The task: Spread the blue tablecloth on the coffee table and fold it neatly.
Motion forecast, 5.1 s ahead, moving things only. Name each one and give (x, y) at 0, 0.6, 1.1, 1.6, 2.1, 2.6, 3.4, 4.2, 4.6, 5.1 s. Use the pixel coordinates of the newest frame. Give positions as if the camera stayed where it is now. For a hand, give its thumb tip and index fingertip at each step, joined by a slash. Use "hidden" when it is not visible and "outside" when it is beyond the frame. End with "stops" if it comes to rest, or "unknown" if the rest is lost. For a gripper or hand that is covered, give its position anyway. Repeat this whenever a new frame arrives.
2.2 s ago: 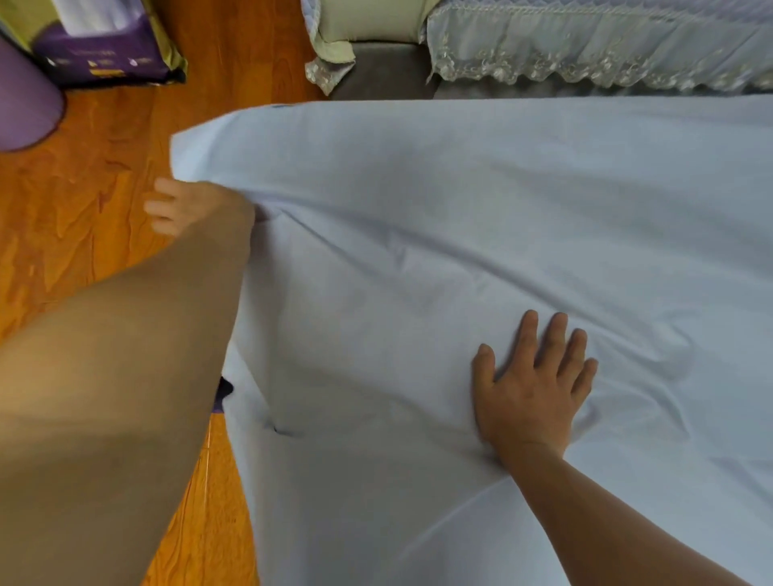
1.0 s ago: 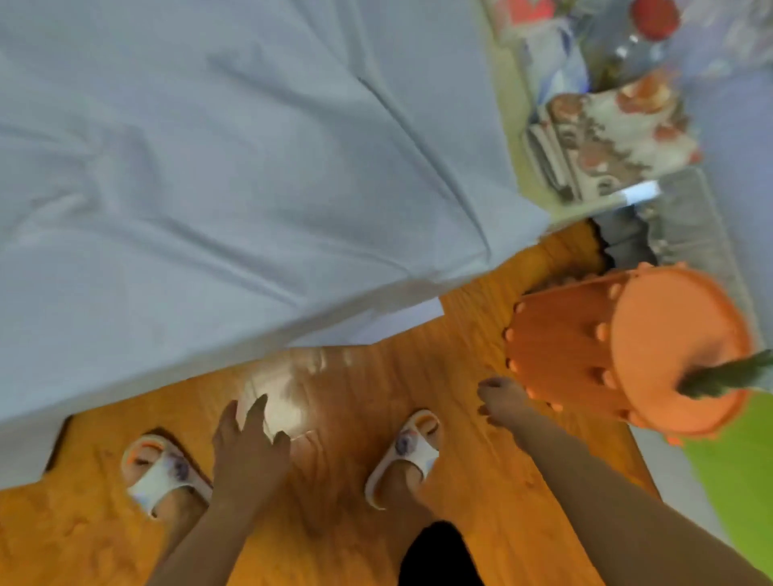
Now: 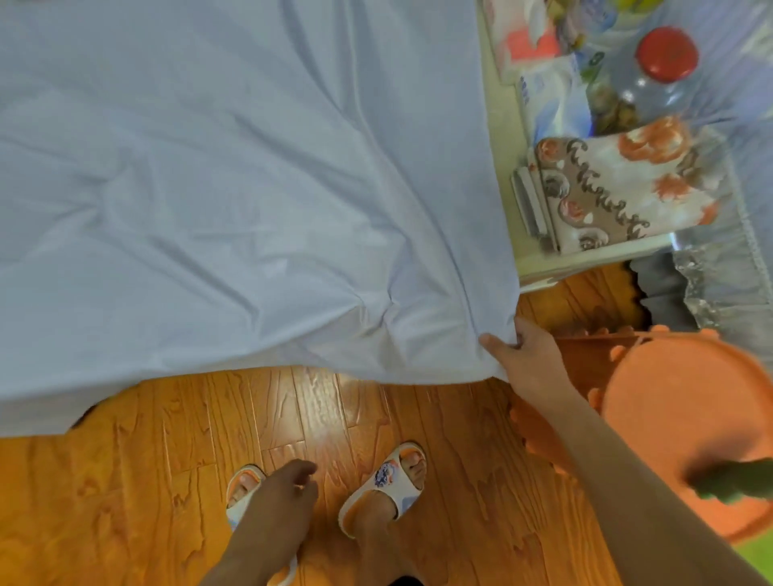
blue patterned tablecloth with pale underside: (217, 193) outside outside outside outside (267, 98) (256, 102) outside outside hidden
left hand: (311, 479)/(320, 466) (536, 296)/(334, 209) (479, 297)/(441, 290) (638, 253)/(514, 305) outside (674, 569)/outside outside (637, 430)/(603, 396) outside unknown
right hand: (483, 335)/(488, 331) (358, 99)/(339, 156) (547, 114)/(530, 116) (551, 32)/(507, 72) outside (642, 204)/(612, 185) (639, 236)/(593, 248) (677, 149)/(553, 196) outside/(650, 79) outside

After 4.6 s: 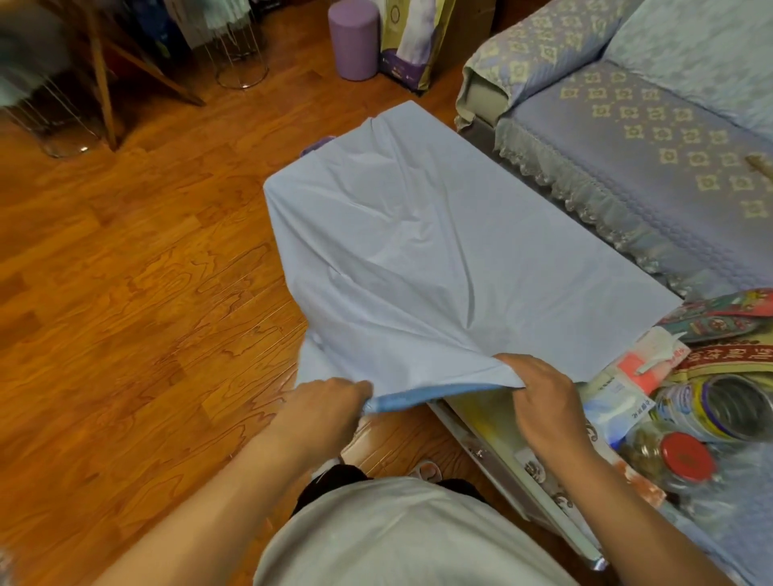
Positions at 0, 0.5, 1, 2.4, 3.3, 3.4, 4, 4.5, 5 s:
blue patterned tablecloth with pale underside: (441, 260) (429, 288) (323, 257) (387, 232) (457, 173) (458, 163) (488, 223) (500, 229) (493, 232)
left hand: (360, 405)/(363, 400) (321, 430)/(336, 436) (277, 388)/(285, 346) (254, 247)/(227, 248) (484, 209)/(481, 229) (497, 213)/(489, 238) (447, 249)/(446, 250) (472, 251)/(471, 251) (465, 252)/(463, 255)
right hand: (530, 386)/(501, 356) (388, 488)/(382, 400) (330, 406)/(312, 420) (465, 331)/(470, 347) (513, 256)/(511, 259) (468, 258)/(464, 256) (601, 322)/(603, 326) (620, 317)/(640, 323) (621, 317)/(638, 336)

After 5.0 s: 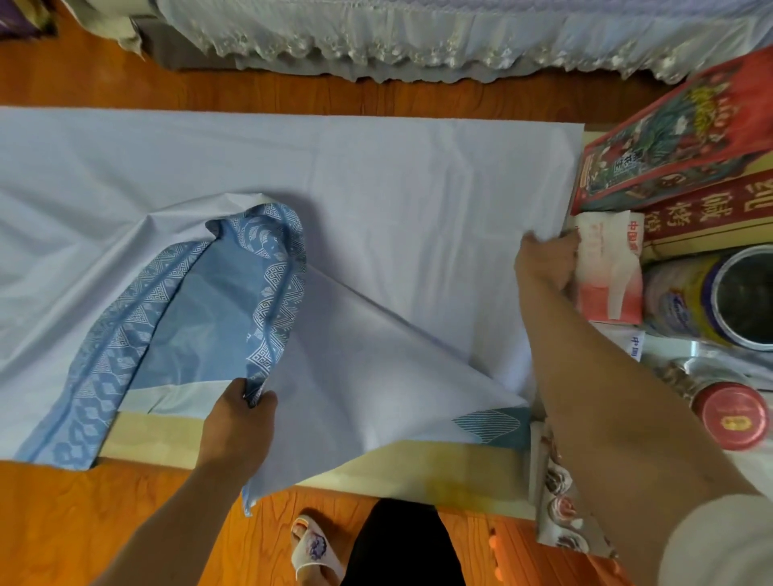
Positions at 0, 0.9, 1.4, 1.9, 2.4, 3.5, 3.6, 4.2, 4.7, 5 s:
blue patterned tablecloth with pale underside: (278, 296) (168, 346) (89, 364) outside hidden hidden hidden hidden hidden hidden
left hand: (265, 395)/(268, 398) (143, 477)/(153, 496) (75, 510)/(87, 513) unknown
right hand: (531, 235)/(565, 238) (311, 378)/(367, 341) (366, 369)/(382, 366) unknown

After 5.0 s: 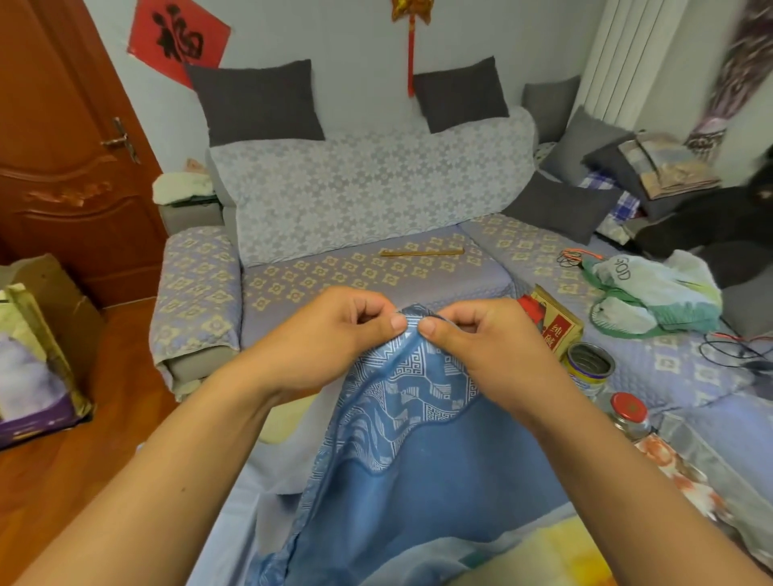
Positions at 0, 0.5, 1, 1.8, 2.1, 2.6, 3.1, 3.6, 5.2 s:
blue patterned tablecloth with pale underside: (374, 483) (380, 462) (388, 467) (386, 488) (385, 488) (384, 486) (367, 420) (389, 390) (551, 397)
left hand: (405, 322)/(404, 346) (421, 307)/(415, 316) (429, 308)/(427, 314) (438, 311)/(430, 318) (425, 315)/(430, 321) (425, 311)/(428, 324) (309, 154)/(316, 168) (348, 113)/(356, 128) (585, 233)/(566, 203)
right hand: (420, 322)/(423, 345) (427, 304)/(430, 332) (433, 307)/(433, 334) (428, 329)/(434, 357) (424, 331)/(422, 351) (425, 329)/(424, 346) (544, 442)/(572, 445) (614, 415)/(627, 422) (762, 459)/outside

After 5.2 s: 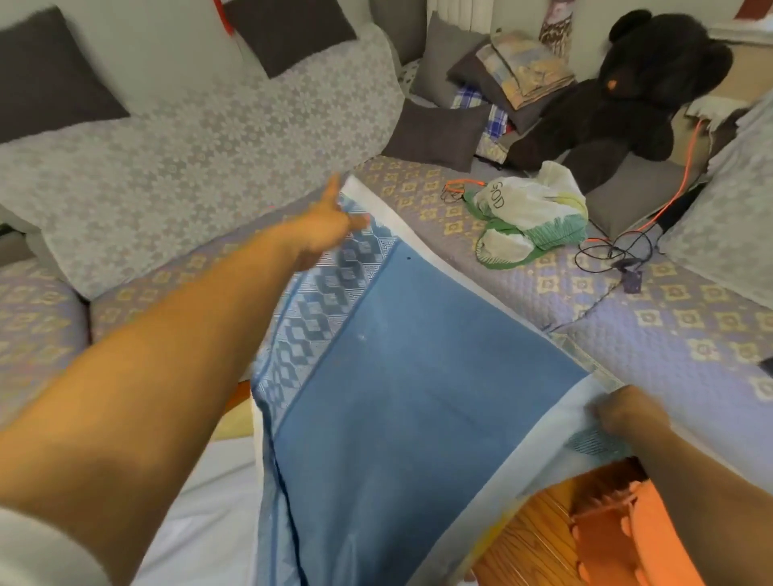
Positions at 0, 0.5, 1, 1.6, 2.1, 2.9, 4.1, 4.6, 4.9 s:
blue patterned tablecloth with pale underside: (374, 423) (337, 528) (284, 537) outside outside outside outside outside outside
right hand: (598, 406)/(612, 414) (565, 405)/(570, 406) (348, 541)/(346, 543) outside outside outside outside outside outside

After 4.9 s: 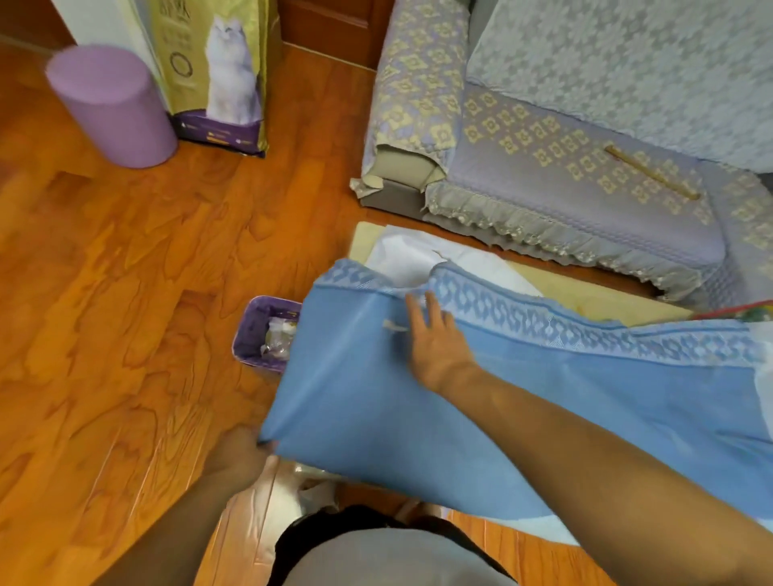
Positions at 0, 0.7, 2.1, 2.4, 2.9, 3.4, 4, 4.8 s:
blue patterned tablecloth with pale underside: (489, 393) (449, 375) (423, 373) (398, 380) (394, 376) (381, 369) (388, 377) (391, 352)
left hand: (273, 447)/(271, 448) (272, 446)/(276, 451) (268, 388)/(261, 400) (249, 411)/(240, 421) (223, 438)/(222, 450) (209, 457)/(207, 463) (218, 452)/(211, 470) (227, 355)/(217, 360)
right hand: (419, 349)/(414, 299) (430, 334)/(429, 310) (425, 334)/(428, 317) (403, 330)/(406, 317) (382, 302)/(387, 302) (384, 267)/(396, 260) (383, 345)/(391, 345) (397, 238)/(409, 222)

